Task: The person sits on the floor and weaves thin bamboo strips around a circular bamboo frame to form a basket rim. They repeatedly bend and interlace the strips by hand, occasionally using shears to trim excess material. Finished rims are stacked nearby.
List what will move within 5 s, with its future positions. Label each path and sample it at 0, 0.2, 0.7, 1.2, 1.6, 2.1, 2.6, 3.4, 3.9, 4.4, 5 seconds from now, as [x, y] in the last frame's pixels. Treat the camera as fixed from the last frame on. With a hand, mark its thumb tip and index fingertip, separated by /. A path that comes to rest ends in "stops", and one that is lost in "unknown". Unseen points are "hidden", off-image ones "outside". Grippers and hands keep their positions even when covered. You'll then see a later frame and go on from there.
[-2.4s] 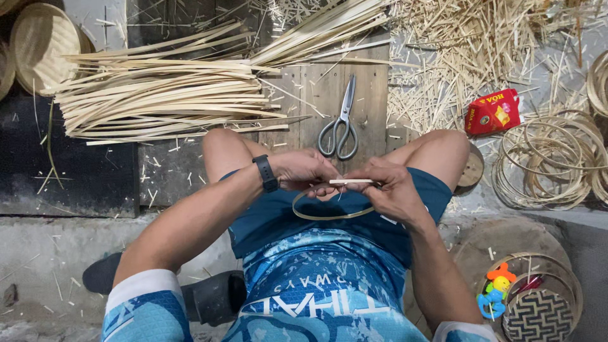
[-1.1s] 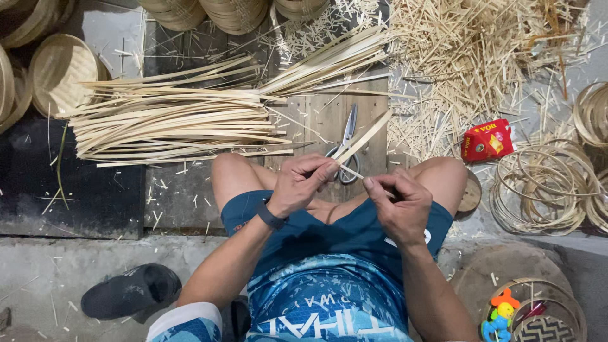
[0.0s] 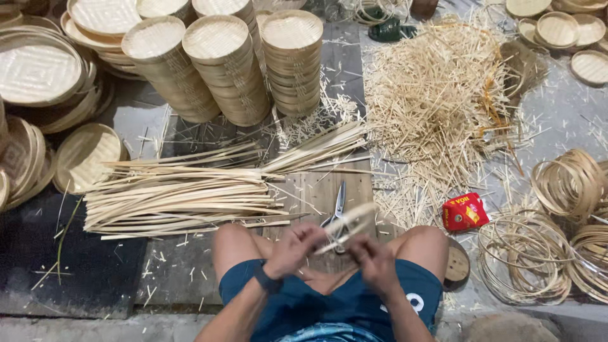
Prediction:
bamboo rim hoop: [346, 226] [378, 286] [319, 220] [373, 266] [312, 201] [362, 219] [351, 284] [309, 256] [320, 274] [342, 277] [351, 270]
left hand: [321, 232]/[328, 235] [357, 279]/[359, 285] [325, 244]/[324, 242] [352, 274]/[357, 277] [323, 237]/[329, 231] [340, 230]/[340, 220] [330, 237]/[329, 235] [325, 227]/[331, 226] [331, 234]/[328, 240] [330, 236]/[322, 244] [333, 257]/[333, 249]
right hand: [354, 246]/[346, 246] [341, 235]/[339, 242] [327, 250]/[321, 243] [328, 236]/[325, 240] [334, 243]/[333, 230] [339, 231]/[332, 223] [338, 227]/[338, 220] [338, 237]/[329, 230] [335, 239]/[339, 230] [343, 244]/[344, 235] [342, 255]/[342, 270]

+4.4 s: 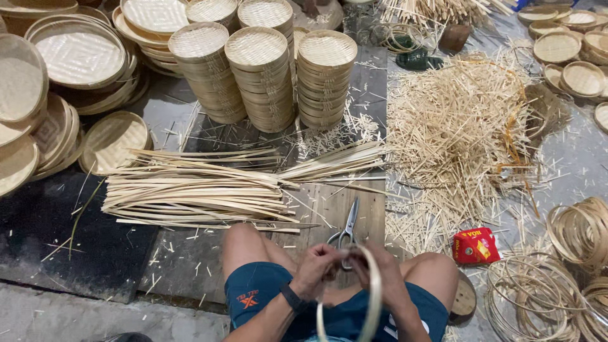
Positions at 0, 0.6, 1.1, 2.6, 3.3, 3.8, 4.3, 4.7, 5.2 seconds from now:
bamboo rim hoop: [350, 294] [359, 288] [361, 239] [327, 298] hidden hidden hidden hidden hidden
long flat bamboo strip: hidden hidden hidden hidden hidden hidden [299, 252] [352, 271] [325, 326]
left hand: [342, 251]/[333, 258] [343, 272]/[344, 264] [341, 269]/[348, 262] [317, 244]/[310, 256] [251, 229]/[248, 228] [237, 219]/[234, 216] [287, 258]/[291, 249] [235, 247]/[233, 243] [303, 247]/[307, 254]
right hand: [355, 260]/[356, 252] [351, 272]/[349, 287] [347, 288]/[353, 303] [343, 257]/[345, 261] [413, 153]/[406, 145] [364, 263]/[358, 263] [404, 239]/[398, 239] [455, 256]/[492, 252] [364, 271]/[360, 250]

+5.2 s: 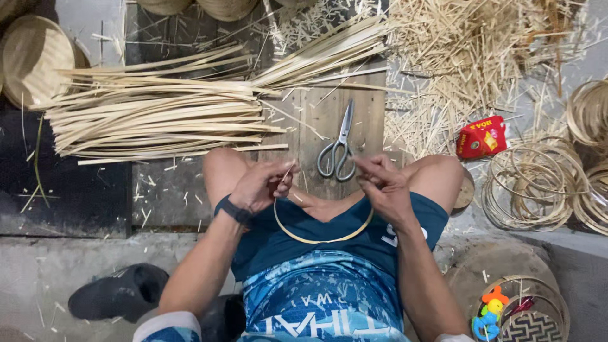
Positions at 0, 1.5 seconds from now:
long flat bamboo strip: [321, 241] [283, 196]
left hand: [287, 163]/[292, 169] [175, 269]/[187, 263]
right hand: [359, 180]/[354, 159] [339, 99]/[340, 98]

